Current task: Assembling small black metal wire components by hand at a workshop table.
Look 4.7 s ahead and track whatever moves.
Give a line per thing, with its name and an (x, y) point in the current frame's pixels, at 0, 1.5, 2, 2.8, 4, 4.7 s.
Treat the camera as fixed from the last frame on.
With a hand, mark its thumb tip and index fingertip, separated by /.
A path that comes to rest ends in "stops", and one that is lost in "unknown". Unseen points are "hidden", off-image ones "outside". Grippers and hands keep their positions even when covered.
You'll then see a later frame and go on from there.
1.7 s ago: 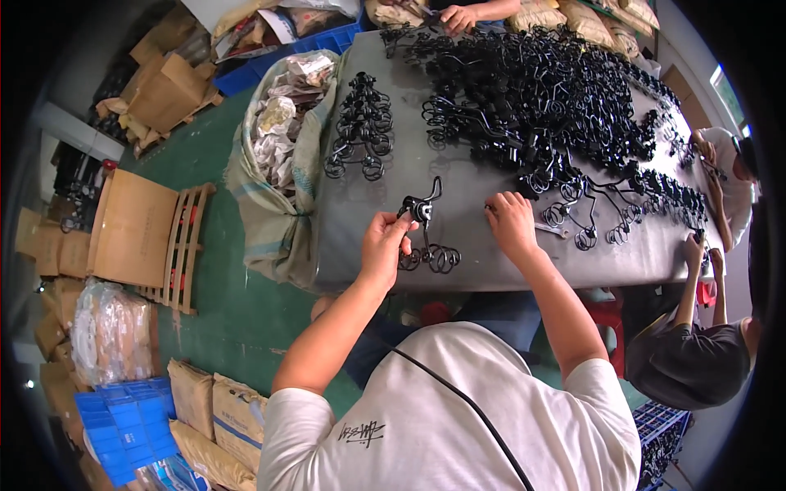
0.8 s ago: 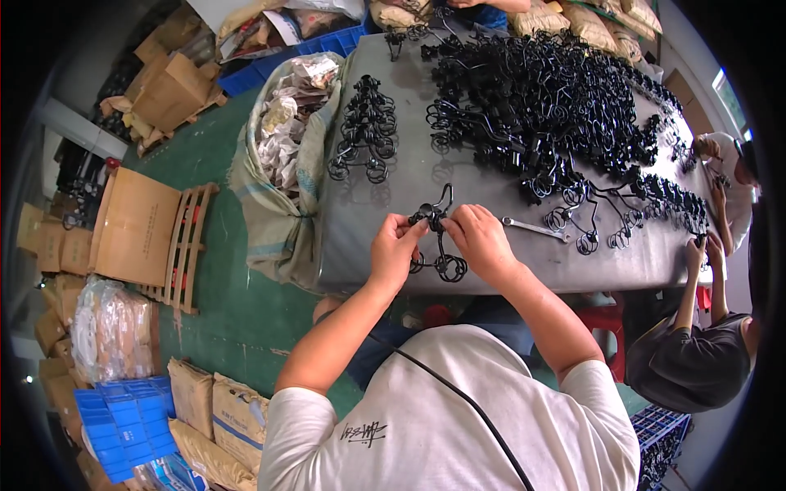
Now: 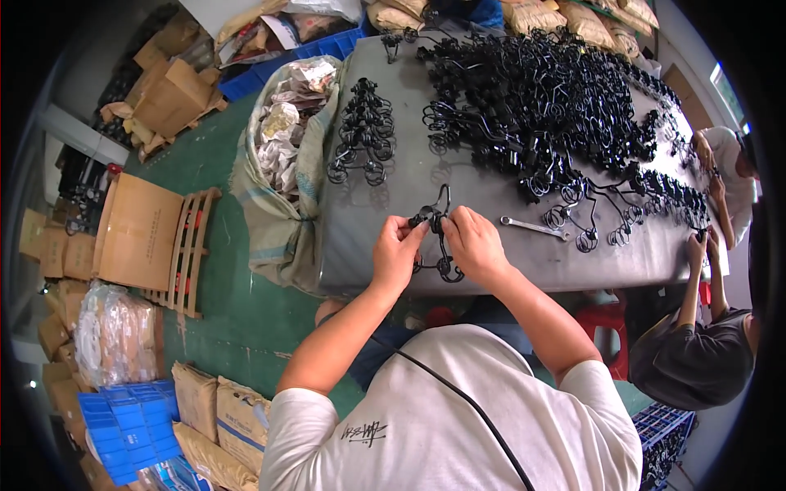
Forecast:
black wire saddle frame with coil springs and clamp: (437, 236) (441, 235) (443, 233) (441, 232) (345, 183) (362, 179)
silver combination wrench: (534, 228) (470, 240) (459, 184) (438, 253) (521, 230) (521, 230)
left hand: (425, 225)/(416, 227) (424, 221)/(430, 197) (427, 223)/(433, 199) (425, 220)/(431, 196) (340, 171)/(336, 157) (348, 170)/(342, 153)
right hand: (444, 218)/(456, 225) (475, 238)/(474, 232) (468, 180)/(467, 187) (461, 244)/(456, 238) (489, 248)/(487, 237) (488, 251)/(487, 242)

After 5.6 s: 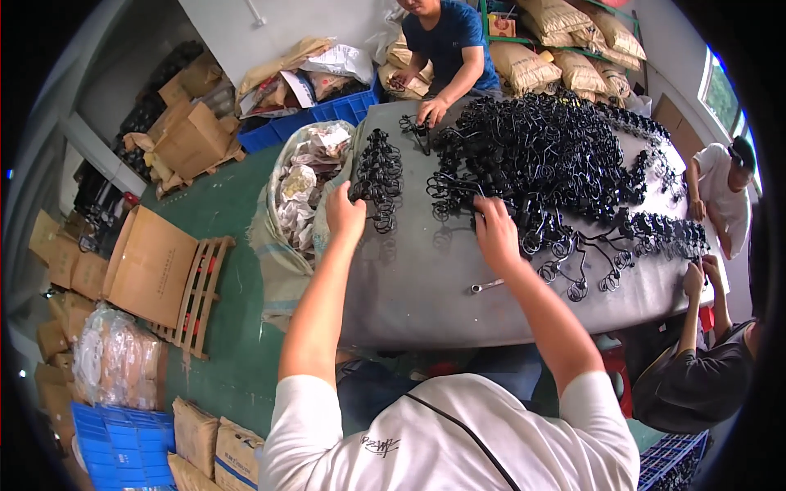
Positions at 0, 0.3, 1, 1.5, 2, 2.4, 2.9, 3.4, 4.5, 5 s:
black wire saddle frame with coil springs: (454, 196) (451, 196) (418, 285) (379, 274) (380, 278) (380, 278) (380, 278) (380, 278) (416, 288) (436, 292)
small black clamp with bolt: hidden hidden hidden (442, 273) (454, 266) (457, 278) (457, 279) (456, 276) (453, 272) (432, 275)
left hand: (362, 201)/(352, 184) (395, 259)/(386, 231) (426, 315)/(429, 281) (405, 290)/(407, 256) (449, 276)/(453, 256) (452, 284)/(452, 264) unknown
right hand: (479, 221)/(481, 203) (470, 197)/(462, 189) (479, 224)/(476, 215) (451, 260)/(463, 271) (484, 285)/(493, 287) (469, 280)/(474, 278) (473, 282)/(473, 274) (478, 282)/(475, 264) (465, 278)/(460, 262) (450, 276)/(440, 260)

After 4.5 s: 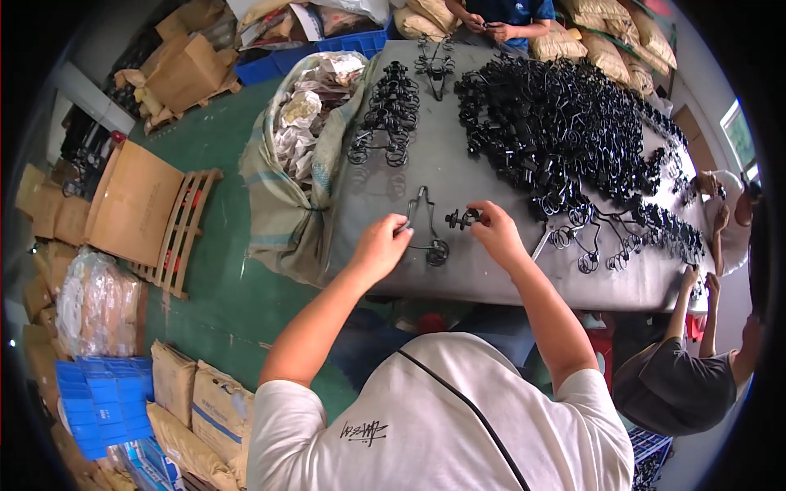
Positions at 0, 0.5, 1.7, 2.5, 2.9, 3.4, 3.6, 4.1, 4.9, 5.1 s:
black wire saddle frame with coil springs: (420, 231) (444, 238) (446, 236) (440, 236) stops
small black clamp with bolt: (462, 218) (441, 218) (440, 213) (435, 210) (436, 211) (437, 212) (436, 212) (436, 216) (425, 211) (427, 216)
small black clamp plate: hidden hidden hidden (486, 222) (464, 214) (451, 215) hidden hidden hidden hidden
left hand: (410, 232)/(402, 221) (434, 231)/(427, 207) (434, 227)/(436, 201) (435, 230)/(434, 202) (435, 230)/(436, 201) (434, 231)/(438, 203) (437, 232)/(440, 202) (432, 227)/(415, 206) (419, 216)/(411, 222) (422, 221)/(415, 227)
right hand: (475, 227)/(470, 209) (461, 222)/(452, 204) (451, 214)/(447, 199) (483, 231)/(495, 216) (469, 210)/(467, 206) (447, 208)/(451, 209) (442, 211)/(451, 210) (444, 209)/(446, 204) (498, 234)/(506, 220) (485, 238)/(490, 224)

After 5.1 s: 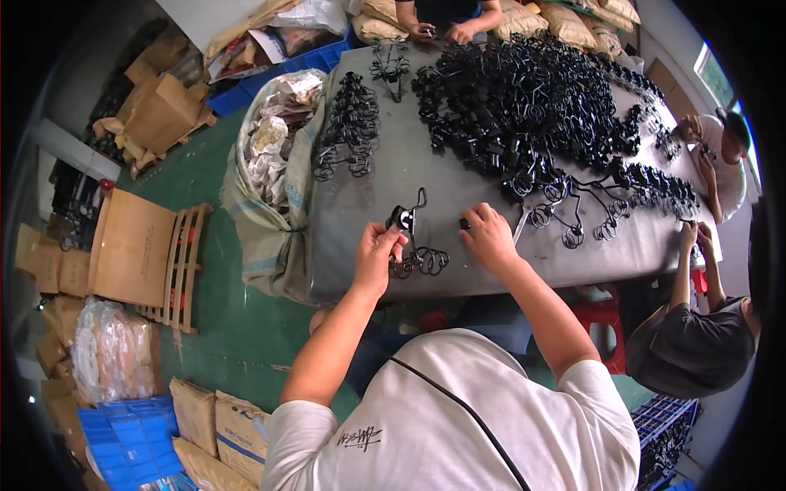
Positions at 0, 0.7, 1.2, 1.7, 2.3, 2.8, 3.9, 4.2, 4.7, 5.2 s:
black wire saddle frame with coil springs: (415, 239) (423, 242) (422, 245) (425, 247) (420, 243) (425, 243) (429, 245) stops
small black clamp with bolt: (400, 220) (411, 220) (408, 221) (411, 222) (410, 221) (414, 221) (417, 224) stops
small black clamp washer: (464, 223) (453, 237) (419, 221) (418, 223) hidden hidden hidden hidden hidden hidden
left hand: (395, 226)/(390, 232) (405, 227)/(399, 233) (405, 227)/(400, 233) (406, 228)/(401, 233) (402, 228)/(397, 234) (406, 228)/(400, 233) (414, 229)/(405, 233) (419, 232)/(408, 236) stops
right hand: (464, 231)/(467, 216) (452, 246)/(450, 232) (417, 229)/(422, 216) (424, 233)/(422, 216) (477, 221)/(479, 209) (467, 224)/(463, 217) (438, 229)/(437, 220) (440, 227)/(448, 232) stops

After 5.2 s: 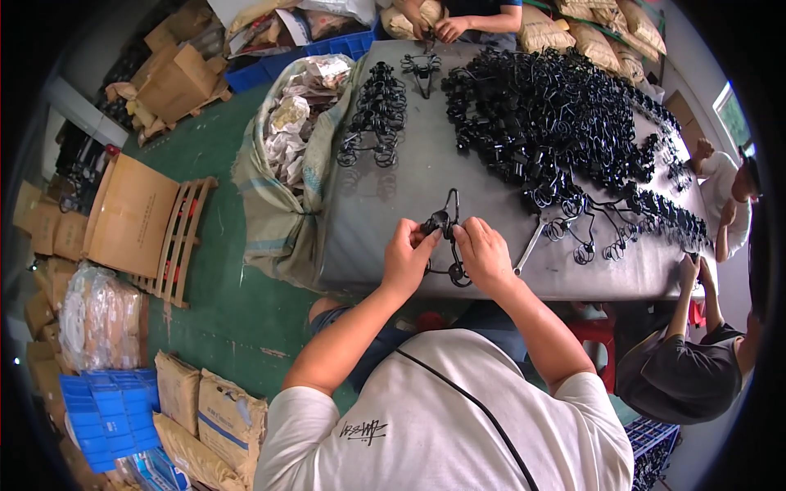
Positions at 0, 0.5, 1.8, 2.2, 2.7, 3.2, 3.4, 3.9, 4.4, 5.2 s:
silver combination wrench: (528, 248) (528, 248) (473, 248) (474, 235) (489, 205) (465, 242) (479, 214) (486, 226) (480, 200) (468, 192)
black wire saddle frame with coil springs: (448, 244) (437, 238) (441, 244) (441, 245) (441, 244) (442, 246) (441, 246) (441, 245) (443, 245) (424, 225)
small black clamp with bolt: (438, 225) (433, 221) (444, 222) (445, 223) (443, 222) (444, 224) (444, 223) (444, 223) (445, 222) (420, 203)
left hand: (437, 233)/(424, 233) (432, 230)/(414, 225) (429, 223)/(432, 206) (430, 225)/(434, 209) (430, 225)/(434, 209) (431, 224)/(434, 210) (432, 226)/(434, 211) (432, 226)/(435, 211) (434, 224)/(436, 210) (410, 210)/(400, 192)
right hand: (456, 230)/(467, 238) (496, 242)/(497, 238) (466, 239)/(466, 231) (472, 233)/(472, 228) (482, 210)/(483, 208) (464, 245)/(465, 237) (468, 219)/(468, 220) (479, 225)/(479, 222) (466, 209)/(468, 212) (476, 226)/(483, 202)

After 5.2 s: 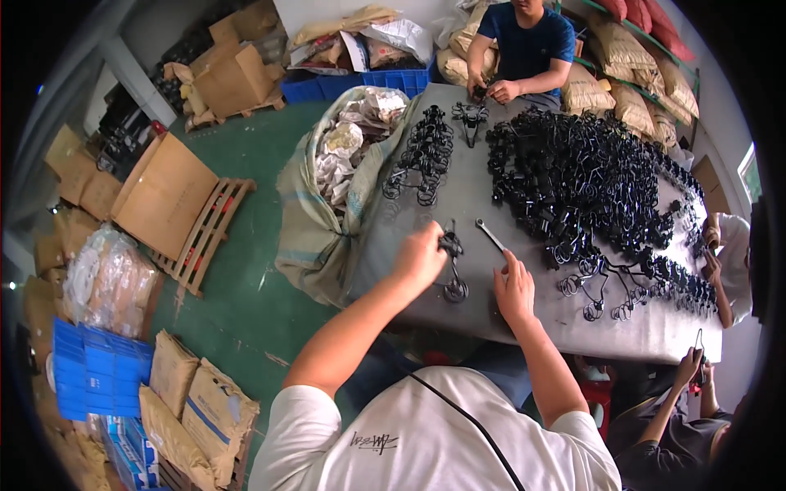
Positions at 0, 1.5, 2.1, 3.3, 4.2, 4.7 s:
black wire saddle frame with coil springs: (450, 264) (395, 203) (411, 202) (404, 205) stops
small black clamp with bolt: (450, 243) (406, 182) (414, 181) (408, 188) stops
black wire saddle frame with coil springs: hidden hidden hidden (528, 253) (441, 265) (424, 262)
small black clamp with bolt: hidden hidden hidden hidden (525, 224) (500, 253)
left hand: (438, 248)/(433, 230) (421, 193)/(387, 159) (428, 188)/(387, 161) (475, 280)/(469, 236) (430, 284)/(453, 268) (468, 283)/(479, 259)
right hand: (497, 273)/(506, 251) (489, 280)/(490, 275) (491, 281)/(492, 277) (530, 256)/(540, 236) (532, 231)/(534, 230) (499, 258)/(499, 247)

